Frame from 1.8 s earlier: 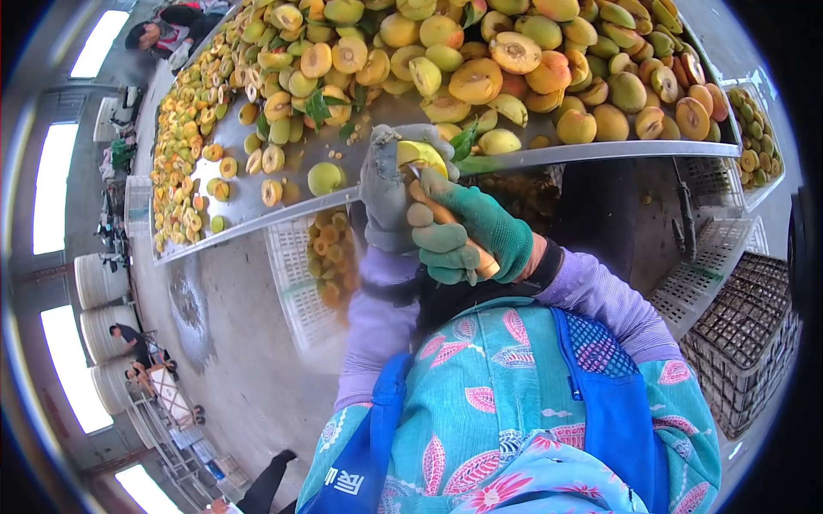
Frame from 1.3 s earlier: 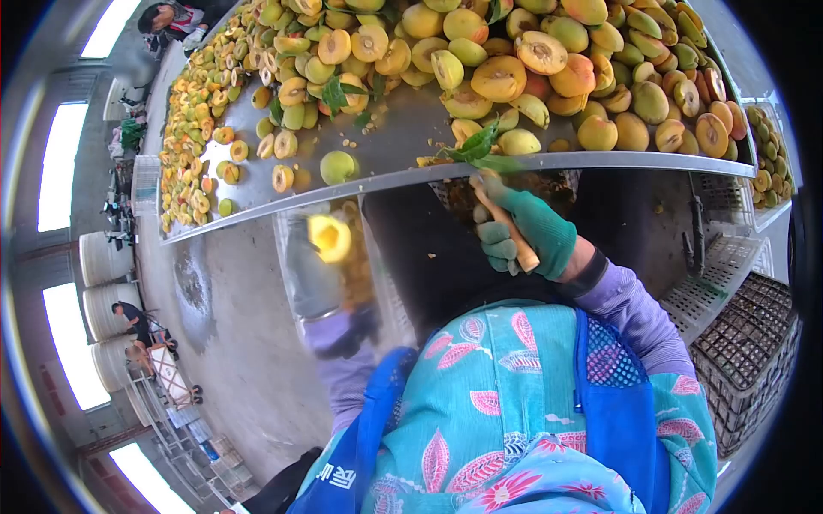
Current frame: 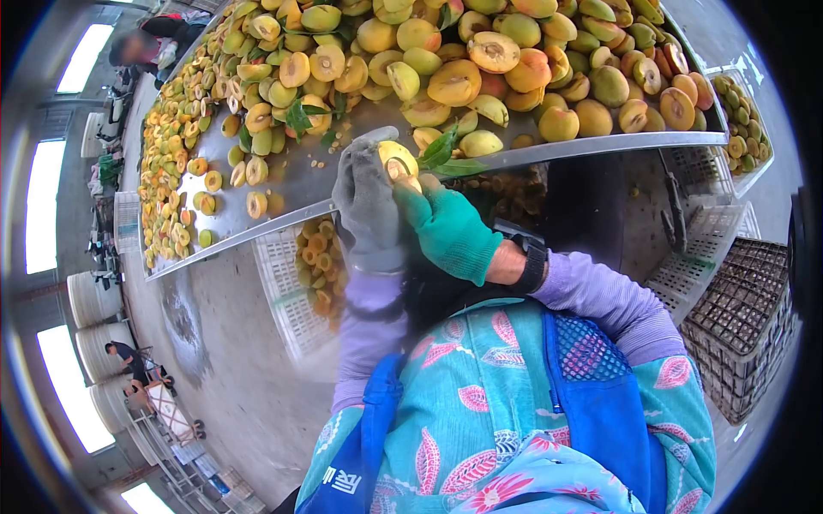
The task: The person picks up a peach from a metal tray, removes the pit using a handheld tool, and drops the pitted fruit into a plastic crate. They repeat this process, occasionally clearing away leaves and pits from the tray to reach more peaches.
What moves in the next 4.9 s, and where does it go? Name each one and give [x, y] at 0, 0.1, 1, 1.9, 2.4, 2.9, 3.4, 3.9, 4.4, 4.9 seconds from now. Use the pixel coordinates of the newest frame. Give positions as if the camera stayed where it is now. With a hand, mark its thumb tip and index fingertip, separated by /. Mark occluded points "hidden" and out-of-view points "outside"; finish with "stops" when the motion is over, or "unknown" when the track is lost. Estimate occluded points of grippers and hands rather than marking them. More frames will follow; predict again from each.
wooden-handled pitting tool: [409, 182] [411, 184] [419, 167] [454, 238] [441, 163] [473, 127] [447, 167] [447, 226] [431, 238] hidden
green-yellow peach half: [397, 162] [401, 162] [417, 143] [439, 156] [441, 143] [436, 138] [439, 151] [423, 152] [406, 154] [468, 111]
left hand: [363, 147]/[386, 135] [367, 147]/[387, 136] [401, 137]/[401, 118] [429, 130]/[432, 120] [440, 139]/[442, 122] [439, 144]/[428, 114] [408, 133]/[419, 122] [392, 136]/[411, 122] [407, 119]/[414, 137] [423, 69]/[440, 84]
right hand: [400, 193]/[411, 199] [400, 192]/[409, 202] [408, 171]/[408, 187] [431, 161]/[424, 207] [430, 162]/[428, 188] [462, 127]/[451, 146] [441, 183]/[436, 174] [418, 167]/[419, 203] [399, 168]/[399, 202] [445, 111]/[422, 157]

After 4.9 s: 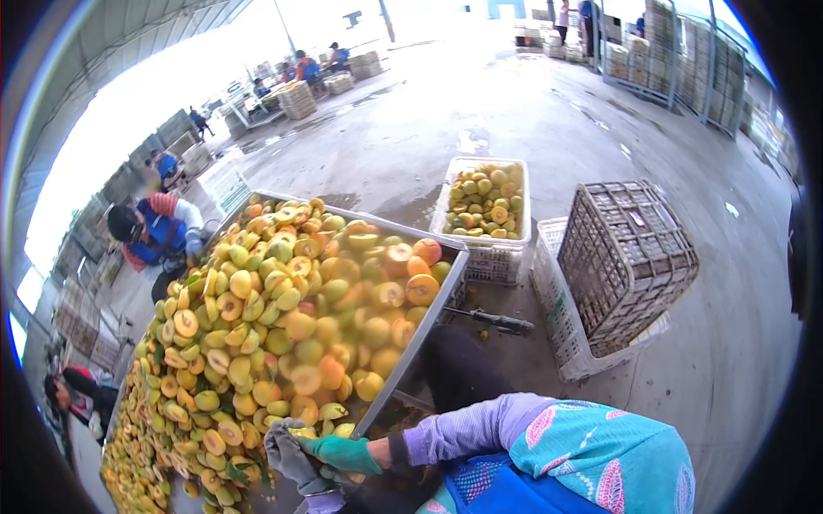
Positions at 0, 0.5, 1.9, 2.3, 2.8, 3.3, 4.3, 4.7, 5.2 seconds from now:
wooden-handled pitting tool: hidden hidden [344, 481] [327, 496] [332, 482] [343, 484] [306, 471] stops
green-yellow peach half: [302, 434] [312, 446] hidden hidden hidden outside hidden hidden hidden
orange-yellow peach half: outside outside outside outside outside outside [262, 478] [282, 471] [286, 476]
left hand: [274, 424]/[287, 425] [290, 423]/[300, 425] [287, 448]/[293, 445] [286, 456]/[294, 456] [279, 442]/[293, 444] outside [246, 487]/[251, 467] [261, 474]/[270, 456] [265, 473]/[272, 460]
right hand: [296, 439]/[306, 465] [306, 446]/[311, 469] [307, 471]/[321, 485] [297, 472]/[306, 490] [299, 459]/[309, 476] [316, 472]/[337, 488] [305, 479]/[314, 484] [317, 482]/[305, 473] [297, 479]/[313, 475]

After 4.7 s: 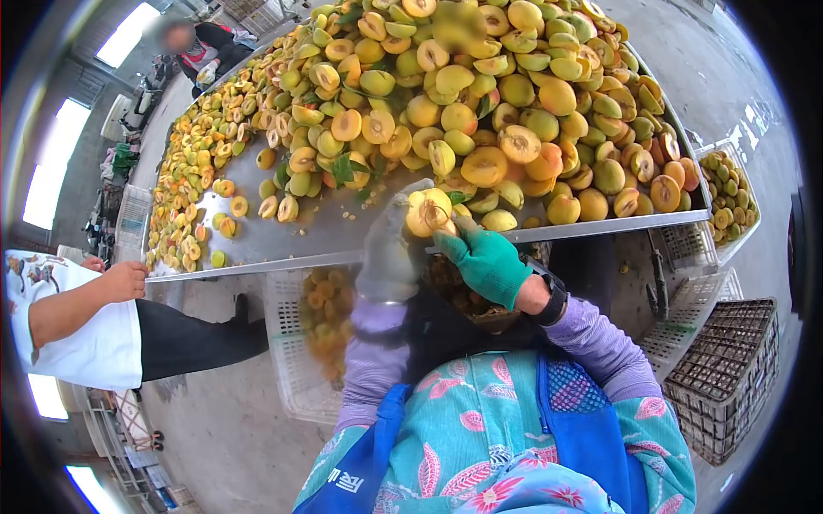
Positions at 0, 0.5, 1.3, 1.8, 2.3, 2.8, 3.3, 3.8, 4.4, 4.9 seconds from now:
wooden-handled pitting tool: [446, 229] [440, 228] [453, 228] [456, 230] [447, 229] [453, 248] [458, 270] [469, 279] [470, 282] [483, 236]
orange-yellow peach half: [428, 212] [424, 221] [446, 211] [436, 210] [439, 210] hidden hidden hidden [462, 221] hidden
left hand: [402, 197]/[427, 185] [405, 200]/[424, 191] [428, 196]/[439, 189] [415, 194]/[424, 181] [411, 190]/[428, 181] [418, 193]/[428, 190] [455, 179]/[465, 190] [456, 186]/[467, 204] [458, 188]/[477, 202] [299, 279]/[297, 273]
right hand: [448, 253]/[444, 233] [433, 233]/[444, 239] [448, 227]/[444, 248] [452, 252]/[452, 235] [440, 231]/[434, 244] [432, 225]/[406, 239] [458, 209]/[450, 245] [457, 219]/[453, 259] [463, 226]/[454, 265] [481, 195]/[475, 230]

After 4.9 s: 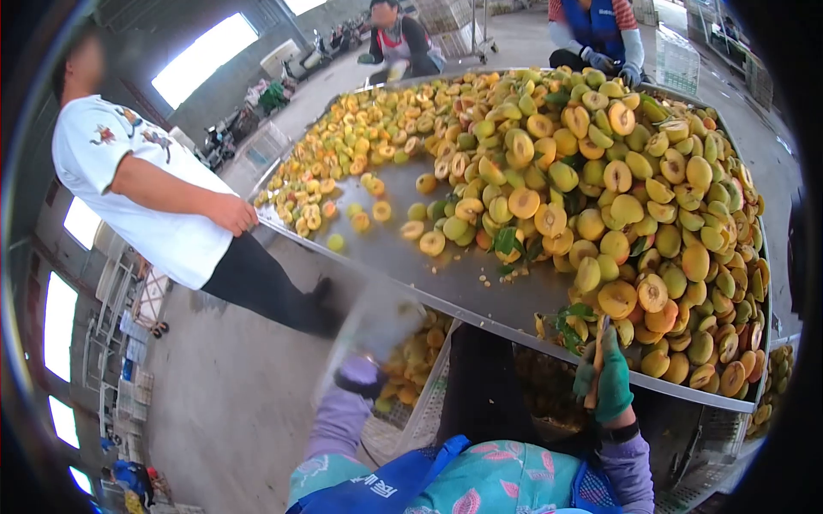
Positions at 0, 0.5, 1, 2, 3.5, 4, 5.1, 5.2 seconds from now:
wooden-handled pitting tool: [597, 362] [587, 340] [577, 339] [572, 329] [558, 390] [563, 388] [534, 344] [530, 338]
yellow peach half: hidden hidden hidden [548, 317] [580, 332] [562, 337] hidden hidden
yellow peach half: hidden hidden hidden [495, 303] [495, 303] [495, 303] [508, 314] [516, 323]
green-yellow peach half: hidden [461, 234] [492, 276] [509, 284] stops
left hand: [419, 313]/[420, 306] [397, 209]/[394, 206] [467, 252]/[462, 244] [544, 303]/[557, 289] [588, 305]/[589, 316] [561, 310]/[577, 326] [520, 325]/[520, 297] [512, 308]/[529, 301]
right hand: [613, 329]/[593, 354] [604, 307]/[585, 331] [592, 307]/[576, 331] [566, 328]/[564, 335] [573, 340]/[549, 365] [570, 356]/[557, 382] [531, 350]/[536, 353] [525, 348]/[533, 350]

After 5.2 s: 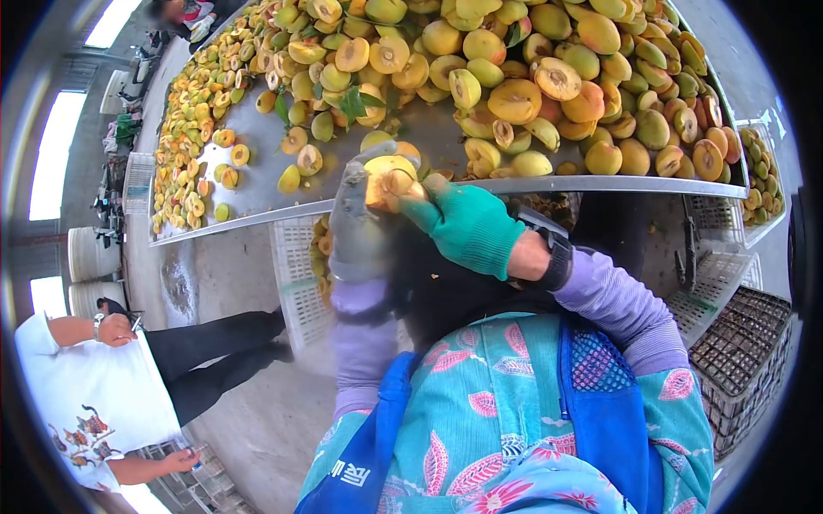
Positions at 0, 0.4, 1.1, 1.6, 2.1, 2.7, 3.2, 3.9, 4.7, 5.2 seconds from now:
wooden-handled pitting tool: [413, 191] [418, 191] [473, 237] [497, 244] [413, 192] [432, 201] [440, 192] [460, 247] [470, 246] [471, 248]
yellow peach half: [390, 182] [405, 176] [451, 174] hidden hidden hidden hidden hidden hidden hidden
yellow peach half: [289, 179] [289, 179] [289, 179] [295, 183] [401, 181] [429, 180] [432, 178] [442, 177] [462, 172] [458, 183]
left hand: [362, 169]/[385, 149] [370, 161]/[394, 149] [434, 137]/[470, 157] [290, 184]/[280, 183] [407, 178]/[403, 158] [398, 163]/[421, 155] [408, 165]/[426, 148] [412, 162]/[432, 152] [437, 132]/[465, 155] [451, 149]/[466, 169]
right hand: [409, 207]/[429, 203] [409, 206]/[427, 203] [454, 187]/[458, 224] [485, 202]/[479, 243] [410, 205]/[430, 199] [421, 219]/[437, 212] [435, 197]/[448, 208] [438, 191]/[429, 222] [450, 181]/[451, 229] [444, 195]/[452, 234]

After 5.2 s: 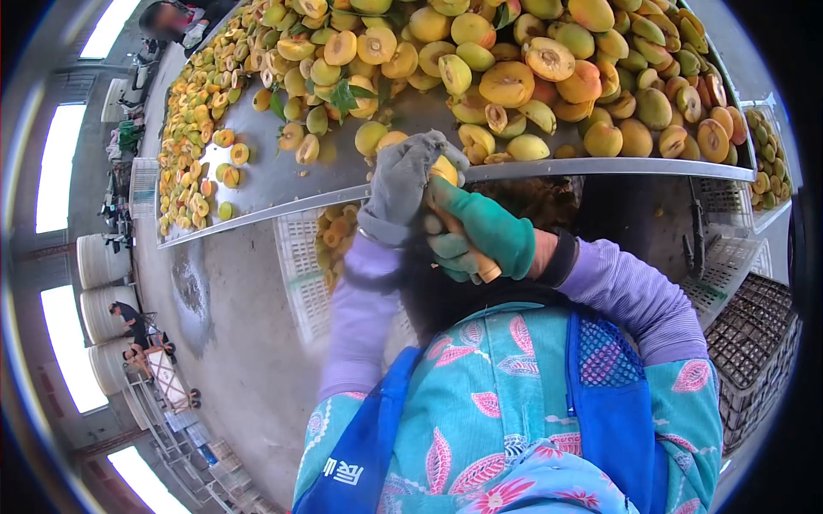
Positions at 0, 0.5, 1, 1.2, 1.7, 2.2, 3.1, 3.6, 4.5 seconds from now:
wooden-handled pitting tool: [462, 238] [453, 234] [503, 236] [467, 183] [429, 174] [441, 178] [507, 228] [413, 172] [455, 226]
yellow peach half: [442, 171] [391, 174] hidden hidden hidden hidden hidden hidden hidden
green-yellow peach half: [372, 137] [372, 137] [357, 145] [348, 149] [412, 160] [431, 164] [333, 228] hidden hidden
orange-yellow peach half: [307, 149] [307, 149] [307, 149] [307, 149] [307, 149] [307, 149] [307, 149] [353, 150] [432, 153]
left hand: [437, 137]/[455, 156] [353, 162]/[392, 156] [368, 143]/[371, 115] [334, 154]/[348, 125] [419, 155]/[401, 135] [413, 144]/[420, 136] [326, 200]/[325, 195] [350, 136]/[359, 127] [413, 122]/[448, 126]
right hand: [431, 184]/[441, 224] [431, 192]/[441, 238] [484, 180]/[474, 216] [458, 186]/[461, 202] [422, 194]/[436, 176] [432, 186]/[432, 188] [489, 185]/[492, 231] [400, 183]/[425, 181] [438, 171]/[434, 216]

